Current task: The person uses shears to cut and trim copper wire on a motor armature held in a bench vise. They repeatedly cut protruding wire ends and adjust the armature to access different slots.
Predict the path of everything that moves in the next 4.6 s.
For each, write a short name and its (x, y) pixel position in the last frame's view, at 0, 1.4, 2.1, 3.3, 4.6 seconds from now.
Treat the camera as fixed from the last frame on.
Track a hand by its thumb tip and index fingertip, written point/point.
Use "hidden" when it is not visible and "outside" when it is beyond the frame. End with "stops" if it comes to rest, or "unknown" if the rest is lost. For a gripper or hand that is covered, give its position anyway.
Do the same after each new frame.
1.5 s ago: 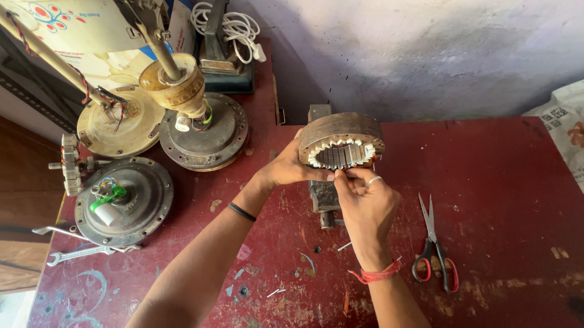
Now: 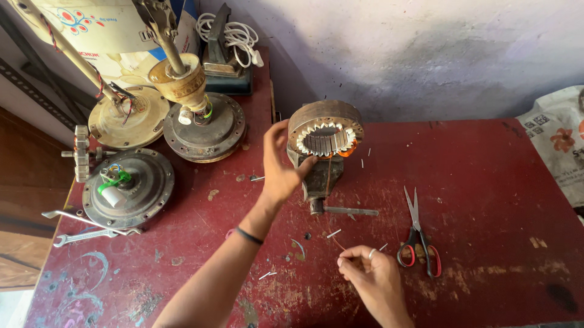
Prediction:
thin copper wire strand: (332, 237) (349, 218) (330, 247) (330, 242) (337, 242)
left hand: (314, 160)/(289, 127) (318, 173)/(305, 170) (297, 150)/(309, 125) (314, 160)/(317, 124) (321, 164)/(313, 120)
right hand: (342, 263)/(342, 260) (351, 148)/(352, 151) (342, 143)/(341, 152) (328, 164)/(335, 158) (334, 164)/(335, 168)

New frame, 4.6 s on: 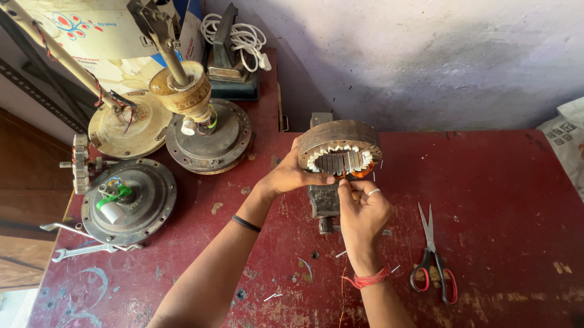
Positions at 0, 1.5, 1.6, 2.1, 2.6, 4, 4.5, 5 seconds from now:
red and black scissors: (431, 252) (431, 252) (431, 252) (431, 252) (431, 252) (431, 252) (420, 252) (459, 240)
thin copper wire strand: (346, 262) (343, 242) (346, 237) (340, 262) stops
left hand: (330, 183)/(321, 133) (321, 181)/(325, 141) (322, 180)/(324, 141) (324, 181)/(321, 136) (325, 173)/(323, 147) (318, 174)/(314, 137) (319, 173)/(318, 138) (324, 172)/(319, 141)
right hand: (345, 183)/(345, 187) (342, 207)/(342, 211) (345, 200)/(356, 197) (340, 175)/(354, 135) (336, 175)/(339, 151) (382, 186)/(389, 167) (415, 242)/(422, 239) (463, 239)/(460, 209)

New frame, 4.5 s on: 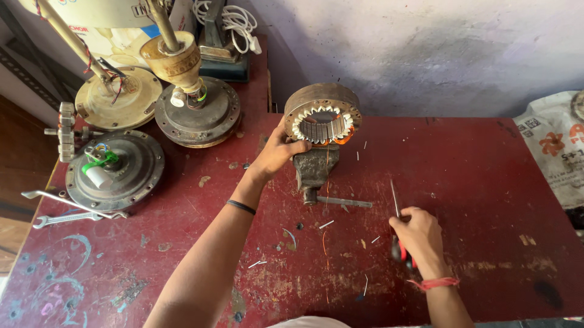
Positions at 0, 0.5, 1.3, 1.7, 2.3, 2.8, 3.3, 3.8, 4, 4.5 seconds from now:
red and black scissors: (400, 228) (431, 200) (370, 123) (373, 111) (361, 112) (368, 145) (373, 152) (378, 157) (347, 135) (376, 164)
right hand: (396, 219)/(403, 217) (435, 202)/(433, 176) (359, 133)/(348, 130) (362, 118)/(350, 120) (336, 126)/(339, 128) (327, 142)/(329, 144) (334, 142)/(334, 148) (337, 142)/(338, 146) (322, 136)/(336, 145) (337, 146)/(338, 154)

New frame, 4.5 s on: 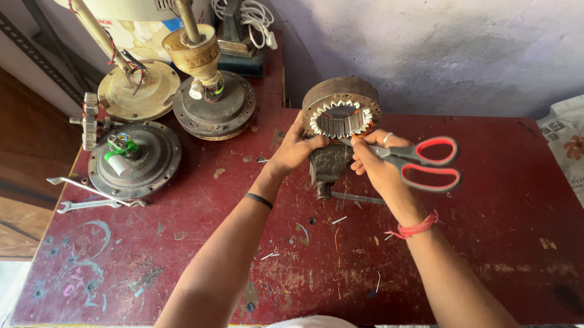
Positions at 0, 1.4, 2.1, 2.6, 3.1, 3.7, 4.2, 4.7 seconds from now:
red and black scissors: (395, 157) (388, 140) (398, 149) (392, 145) (386, 167) (372, 124) (390, 170) (442, 189)
right hand: (354, 139)/(354, 147) (343, 132)/(344, 134) (351, 134)/(350, 139) (346, 135)/(345, 141) (345, 142)/(345, 144) (343, 135)/(348, 138) (352, 151)/(352, 149) (414, 181)/(415, 191)

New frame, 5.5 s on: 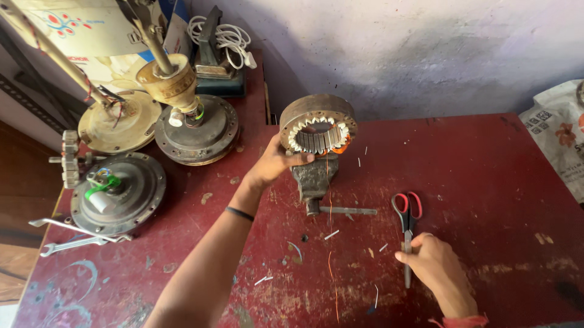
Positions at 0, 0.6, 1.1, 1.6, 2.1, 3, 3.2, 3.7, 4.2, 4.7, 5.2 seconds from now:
red and black scissors: (407, 232) (416, 89) (323, 68) (317, 67) (314, 73) (332, 68) (339, 65) (345, 50) (446, 175) (416, 242) (426, 243)
left hand: (313, 159)/(313, 133) (315, 164)/(312, 128) (314, 163)/(310, 126) (314, 162)/(312, 127) (315, 164)/(313, 132) (313, 162)/(299, 117) (313, 161)/(300, 117) (315, 159)/(312, 127) (317, 165)/(316, 134) stops
right hand: (398, 257)/(410, 251) (396, 112)/(397, 109) (325, 103)/(326, 103) (324, 105)/(323, 103) (327, 108)/(323, 105) (324, 106)/(324, 104) (328, 104)/(327, 101) (330, 90)/(329, 90) (429, 187)/(429, 194) (409, 257)/(410, 263) (330, 164)/(355, 116)

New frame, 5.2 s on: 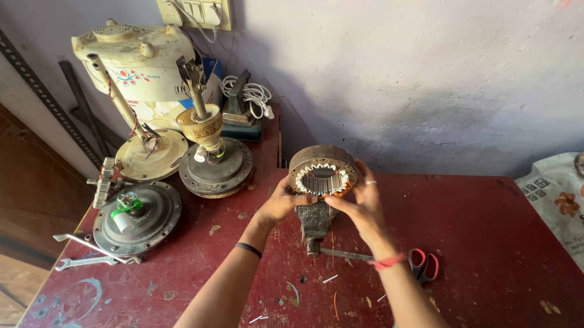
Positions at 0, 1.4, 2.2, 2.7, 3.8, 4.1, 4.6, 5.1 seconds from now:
thin copper wire strand: (333, 264) (336, 277) (328, 291) (352, 280) (355, 258) (336, 249) (323, 266) (323, 280)
left hand: (315, 200)/(314, 174) (313, 198)/(311, 173) (305, 218)/(300, 194) (325, 232)/(326, 221) (318, 218)/(308, 207) (317, 212)/(301, 207) (310, 208)/(283, 170) (304, 192)/(313, 173)
right hand: (328, 201)/(353, 161) (338, 312)/(333, 310) outside outside (330, 211)/(332, 216) (328, 184)/(331, 179) (319, 179)/(322, 174) (320, 177)/(323, 172)

